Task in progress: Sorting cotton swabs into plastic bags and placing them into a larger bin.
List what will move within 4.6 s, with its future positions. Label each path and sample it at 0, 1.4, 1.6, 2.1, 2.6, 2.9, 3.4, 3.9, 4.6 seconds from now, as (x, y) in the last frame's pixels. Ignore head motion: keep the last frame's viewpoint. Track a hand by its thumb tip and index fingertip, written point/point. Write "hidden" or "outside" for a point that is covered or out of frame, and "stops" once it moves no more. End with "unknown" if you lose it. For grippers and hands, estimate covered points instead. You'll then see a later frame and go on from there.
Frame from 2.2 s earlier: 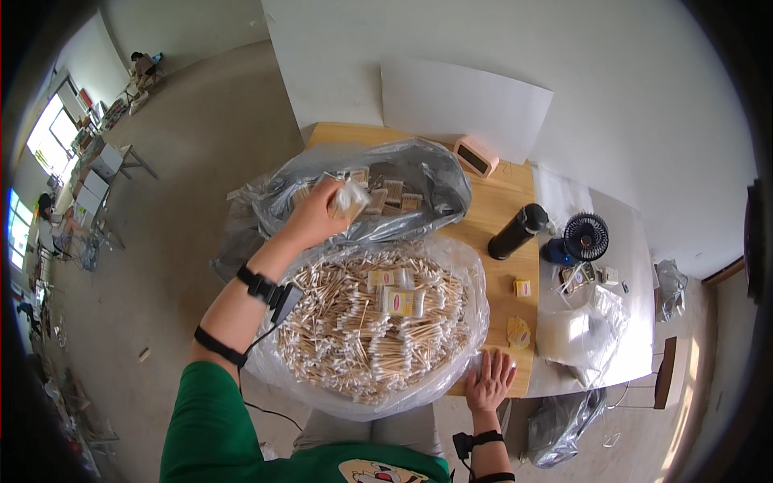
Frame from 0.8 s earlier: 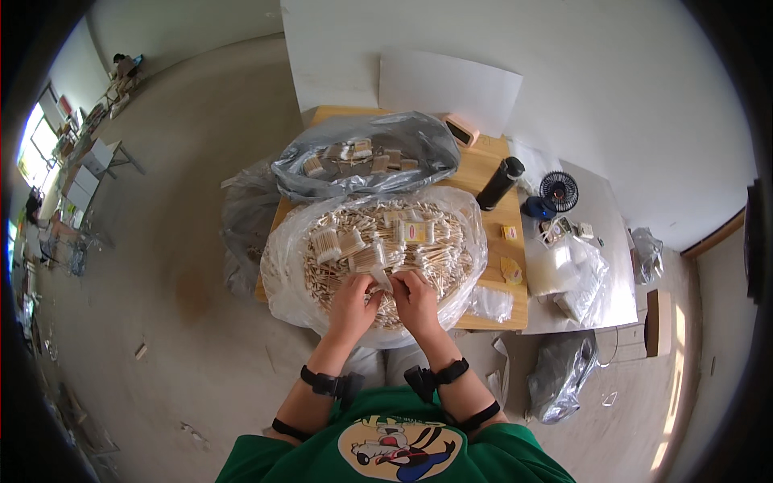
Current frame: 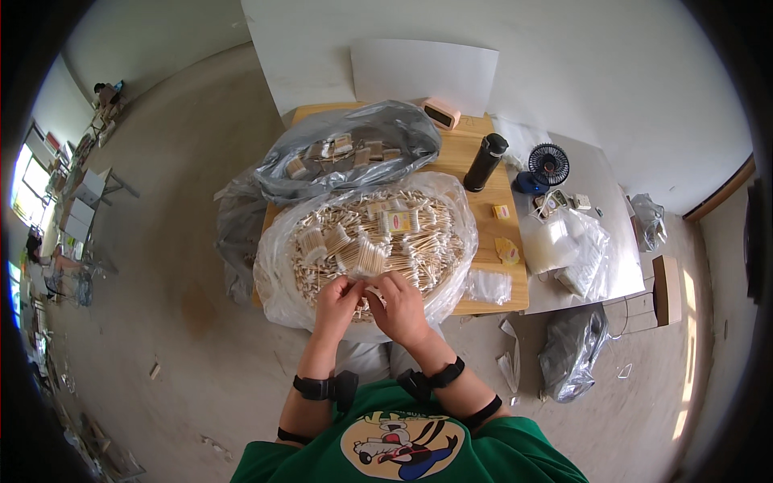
clear cotton swab packet: (365, 286) (382, 276) (377, 270) (386, 268) (371, 273) (372, 273) (366, 274) (374, 290) (368, 282)
small yellow paper label: hidden hidden hidden (379, 268) (373, 270) (370, 271) (364, 273) (371, 290) (367, 280)
left hand: (361, 281)/(363, 288) (382, 293)/(374, 294) (381, 291)/(372, 294) (361, 273)/(352, 272) (369, 282)/(361, 279) (368, 279)/(360, 280) (344, 267)/(343, 274) (360, 276)/(356, 286) (343, 274)/(340, 282)
right hand: (375, 295)/(371, 284) (404, 277)/(409, 271) (391, 286)/(396, 270) (402, 272)/(394, 262) (380, 273)/(380, 266) (382, 267)/(380, 266) (391, 267)/(382, 273) (386, 274)/(386, 279) (395, 262)/(395, 269)

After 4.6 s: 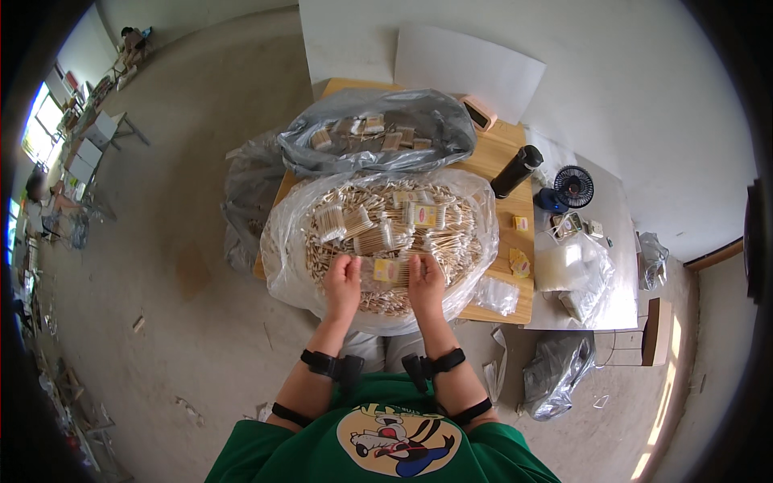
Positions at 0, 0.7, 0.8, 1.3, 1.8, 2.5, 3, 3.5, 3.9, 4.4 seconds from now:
clear cotton swab packet: (383, 270) (333, 262) (339, 260) (317, 259) (326, 254) (491, 294) (498, 300) (497, 302) (500, 295) (504, 297)
small yellow paper label: (385, 270) hidden hidden hidden hidden (550, 305) (530, 270) (526, 266) (521, 262) (521, 262)
left hand: (358, 258)/(353, 266) (316, 250)/(311, 254) (319, 247)/(313, 250) (295, 248)/(291, 252) (303, 242)/(299, 249) (485, 287)/(481, 283) (496, 314)/(505, 290) (497, 319)/(504, 294) (489, 329)/(513, 301) (420, 296)/(430, 266)
right hand: (414, 255)/(411, 262) (397, 267)/(401, 257) (379, 270)/(379, 264) (358, 280)/(358, 262) (349, 278)/(348, 270) (543, 307)/(542, 310) (521, 271)/(525, 274) (521, 268)/(526, 275) (517, 315)/(518, 315) (464, 278)/(481, 270)

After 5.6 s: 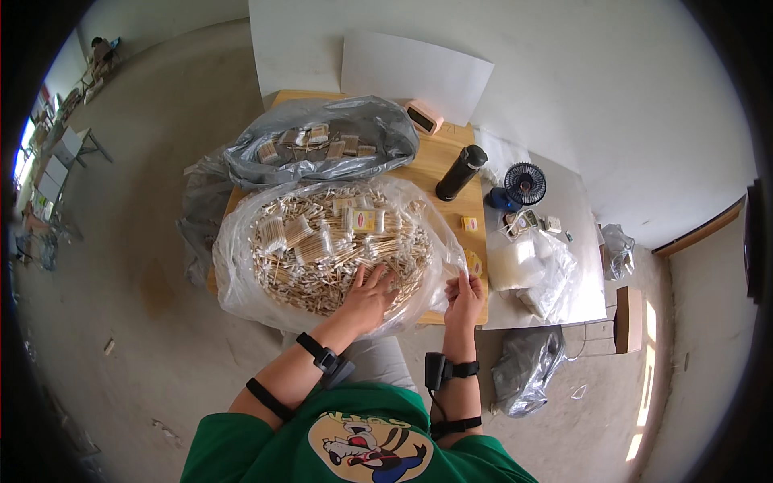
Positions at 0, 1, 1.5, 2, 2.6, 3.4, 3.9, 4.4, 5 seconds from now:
clear cotton swab packet: (314, 246) (314, 246) (316, 242) (352, 247) (354, 258) (334, 269) (344, 272) (354, 269) (362, 290)
left hand: (381, 304)/(397, 291) (376, 318)/(376, 315) (322, 258)/(319, 238) (342, 255)/(336, 245) (349, 264)/(344, 274) (327, 266)/(325, 272) (341, 284)/(336, 285) (353, 290)/(350, 290) (352, 295)/(346, 293)
right hand: (465, 272)/(462, 275) (385, 294)/(380, 285) (363, 287)/(363, 284) (367, 259)/(372, 244) (359, 276)/(356, 265) (344, 291)/(347, 274) (351, 292)/(353, 276) (363, 291)/(367, 284) (372, 283)/(370, 273)

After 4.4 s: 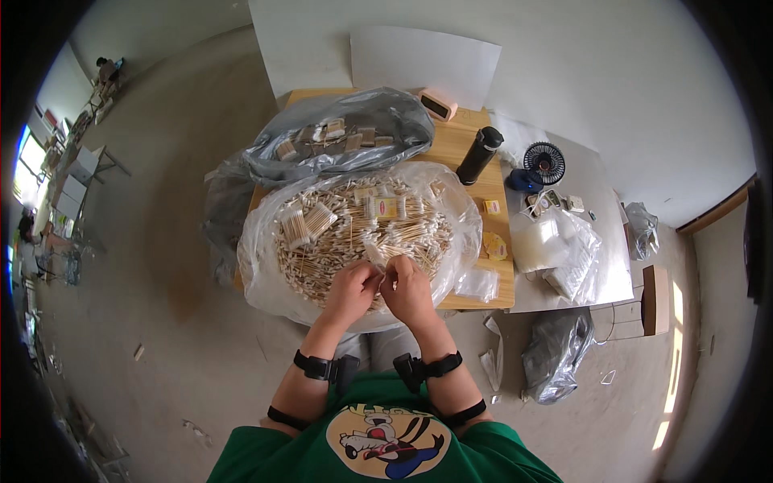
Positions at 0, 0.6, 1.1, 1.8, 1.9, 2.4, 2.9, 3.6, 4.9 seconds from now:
clear cotton swab packet: (378, 256) (388, 276) (380, 256) (375, 262) (375, 262) (371, 252) (369, 272) (374, 267) (323, 263)
small yellow paper label: hidden hidden (377, 255) (374, 254) (373, 254) (371, 253) (370, 271) (376, 266) (328, 263)
left hand: (379, 276)/(375, 277) (377, 281)/(371, 280) (363, 256)/(361, 254) (370, 267)/(359, 263) (369, 265)/(358, 262) (346, 248)/(344, 259) (345, 247)/(346, 259) (343, 243)/(349, 254) (298, 241)/(297, 254)
right hand: (388, 277)/(391, 269) (397, 269)/(394, 259) (406, 261)/(404, 249) (381, 253)/(384, 255) (383, 251)/(383, 254) (388, 251)/(381, 253) (375, 268)/(377, 262) (398, 248)/(392, 255) (356, 269)/(362, 262)

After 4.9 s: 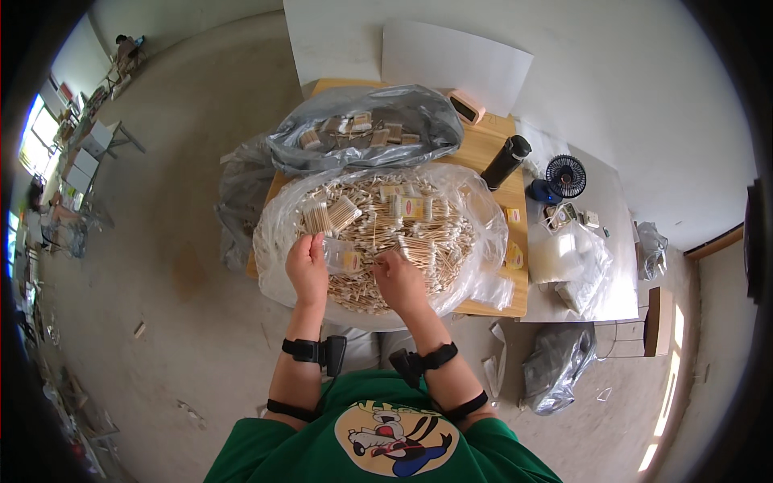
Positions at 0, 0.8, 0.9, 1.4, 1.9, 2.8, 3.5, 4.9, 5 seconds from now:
clear cotton swab packet: (343, 258) (303, 250) (330, 249) (491, 290) (490, 290) (488, 293) (498, 290) hidden hidden
clear cotton swab packet: (412, 208) (412, 208) (412, 208) (412, 208) (412, 208) (412, 208) (408, 211) (418, 251) (420, 252)
small yellow paper label: (349, 260) (398, 257) (454, 261) (549, 322) (535, 288) (514, 253) (514, 253) hidden hidden
left hand: (320, 235)/(317, 247) (290, 236)/(294, 246) (311, 235)/(316, 246) (490, 274)/(484, 280) (483, 280)/(486, 268) (500, 310)/(503, 280) (408, 222)/(406, 200) (414, 254)/(411, 259) (416, 255)/(413, 260)
right hand: (375, 267)/(382, 260) (395, 266)/(402, 263) (453, 269)/(455, 264) (547, 327)/(547, 324) (526, 291)/(529, 286) (523, 309)/(526, 304) (527, 286)/(530, 283) (419, 264)/(420, 249) (424, 265)/(424, 250)

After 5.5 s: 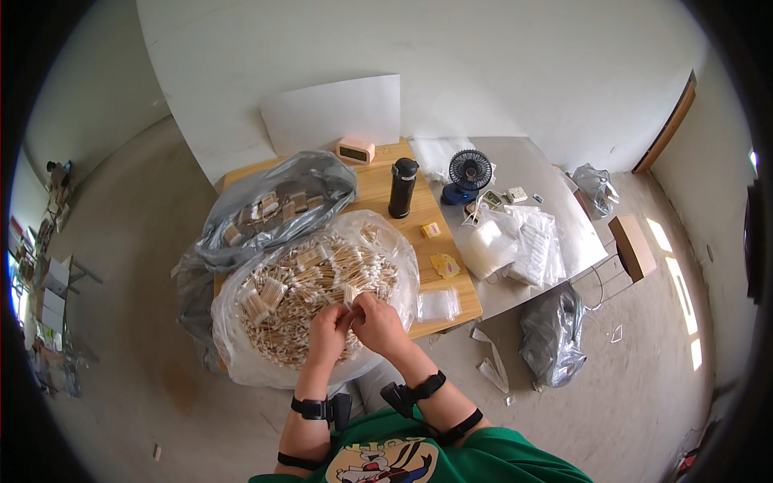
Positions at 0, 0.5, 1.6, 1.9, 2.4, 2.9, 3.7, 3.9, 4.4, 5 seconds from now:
clear cotton swab packet: (350, 297) (351, 303) (334, 301) (336, 311) (338, 320) (323, 301) (337, 310) (340, 310) (300, 310) (290, 313)
left hand: (352, 316)/(347, 317) (344, 316)/(339, 319) (331, 308)/(323, 305) (331, 310)/(323, 309) (327, 306)/(322, 308) (305, 299)/(307, 306) (316, 302)/(317, 314) (319, 302)/(318, 315) (277, 299)/(278, 314) (261, 303)/(266, 310)
right hand: (357, 316)/(358, 307) (364, 311)/(370, 304) (342, 302)/(341, 290) (340, 304)/(344, 301) (335, 295)/(339, 296) (341, 295)/(336, 300) (356, 291)/(351, 298) (356, 291)/(354, 300) (365, 274)/(368, 275) (306, 326)/(304, 295)

